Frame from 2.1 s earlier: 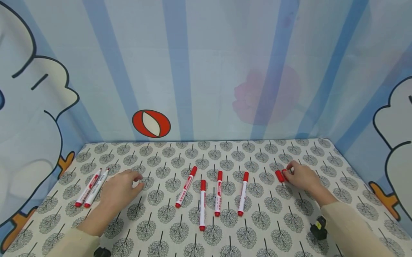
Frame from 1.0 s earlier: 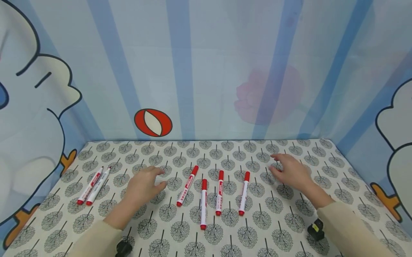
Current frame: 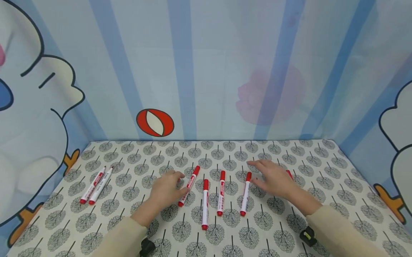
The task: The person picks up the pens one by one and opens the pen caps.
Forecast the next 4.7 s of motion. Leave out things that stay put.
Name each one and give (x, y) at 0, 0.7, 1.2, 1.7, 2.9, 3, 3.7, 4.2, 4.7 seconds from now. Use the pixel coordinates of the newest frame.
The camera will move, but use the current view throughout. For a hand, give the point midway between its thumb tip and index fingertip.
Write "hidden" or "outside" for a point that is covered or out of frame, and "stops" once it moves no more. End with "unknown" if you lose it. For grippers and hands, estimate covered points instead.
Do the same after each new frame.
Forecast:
white marker pen with red label: (188, 188) (191, 186) (191, 184) (191, 179) (208, 183) (208, 183) (209, 182) (210, 181) (212, 179)
red pen cap: (196, 171) (198, 171) (200, 171) (202, 170) (225, 180) (226, 180) (227, 181) (228, 179) (228, 177)
left hand: (188, 179) (191, 185) (191, 185) (188, 180) (202, 180) (203, 180) (204, 179) stops
right hand: (245, 168) (240, 171) (238, 171) (235, 171) (221, 176) (220, 177) (221, 178) (222, 176) (222, 174)

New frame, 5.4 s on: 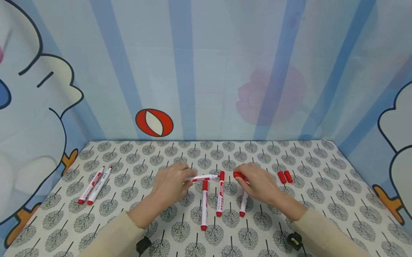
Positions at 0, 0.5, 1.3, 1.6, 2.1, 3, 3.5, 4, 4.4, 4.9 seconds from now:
white marker pen with red label: (201, 178) (189, 175) (154, 174) (142, 175) (123, 177) (111, 180) stops
red pen cap: (238, 175) (241, 173) (249, 172) (251, 170) (253, 170) stops
left hand: (194, 174) (184, 174) (155, 175) (143, 175) (126, 179) (114, 187) (113, 188) (114, 187) (114, 187) (115, 180)
right hand: (232, 172) (235, 172) (241, 169) (244, 168) (246, 167) (246, 168) stops

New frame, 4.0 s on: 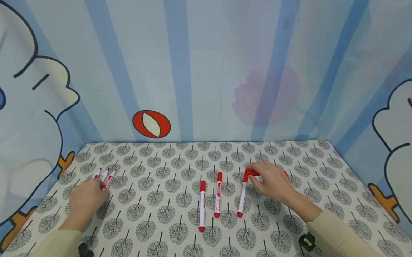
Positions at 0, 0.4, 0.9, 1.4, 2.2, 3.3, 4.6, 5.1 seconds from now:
red pen cap: (252, 172) (252, 172) (253, 172) (259, 170) (281, 161) (295, 169) (291, 172) (292, 175)
left hand: (111, 189) (111, 189) (112, 182) (126, 176) (151, 174) (176, 176) (182, 183) (188, 183)
right hand: (244, 170) (244, 170) (245, 170) (250, 167) (271, 161) (286, 168) (285, 169) (285, 165)

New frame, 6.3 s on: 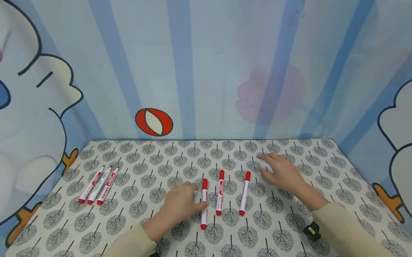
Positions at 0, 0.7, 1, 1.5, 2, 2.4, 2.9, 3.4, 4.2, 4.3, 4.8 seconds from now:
white marker pen with red end: (204, 207) (202, 203) (201, 199) (200, 196) (196, 188) (194, 184) (200, 181) (209, 183) (213, 183) stops
red pen cap: (205, 184) (208, 183) (209, 184) (211, 186) (209, 181) (208, 179) (216, 178) (227, 181) (231, 183) stops
left hand: (203, 192) (202, 200) (199, 201) (196, 196) (192, 187) (191, 181) (195, 178) (205, 179) stops
right hand: (254, 160) (245, 163) (244, 164) (241, 167) (240, 167) (239, 167) (231, 172) (226, 175) (226, 180) stops

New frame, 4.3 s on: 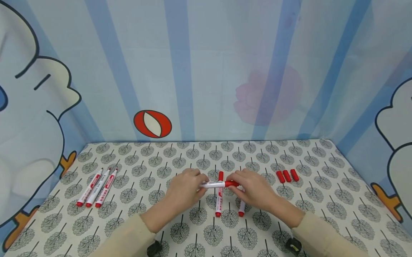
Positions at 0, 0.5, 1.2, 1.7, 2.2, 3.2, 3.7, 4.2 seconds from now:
white marker pen with red end: (212, 185) (212, 185) (212, 184) (212, 183) (195, 180) (168, 181) (145, 180) (129, 178)
red pen cap: (231, 183) (231, 183) (231, 182) (231, 182) (255, 176) (257, 178) stops
left hand: (207, 181) (205, 182) (206, 180) (205, 180) (187, 176) (165, 181) (146, 181) (132, 181)
right hand: (226, 181) (225, 181) (225, 179) (225, 180) (245, 174) (247, 174) stops

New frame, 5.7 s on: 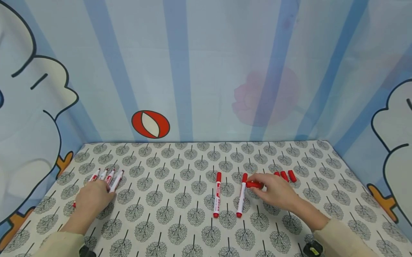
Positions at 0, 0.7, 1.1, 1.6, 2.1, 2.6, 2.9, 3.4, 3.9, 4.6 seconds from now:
red pen cap: (254, 185) (253, 187) (254, 186) (255, 183) (262, 175) (271, 167) (280, 163) (294, 159) (299, 165) (300, 170)
left hand: (118, 193) (118, 191) (120, 188) (119, 183) (125, 179) (138, 178) (149, 182) (159, 185) (162, 184) (172, 184)
right hand: (245, 181) (245, 183) (245, 183) (247, 181) (253, 173) (262, 166) (271, 162) (285, 159) (291, 166) (293, 172)

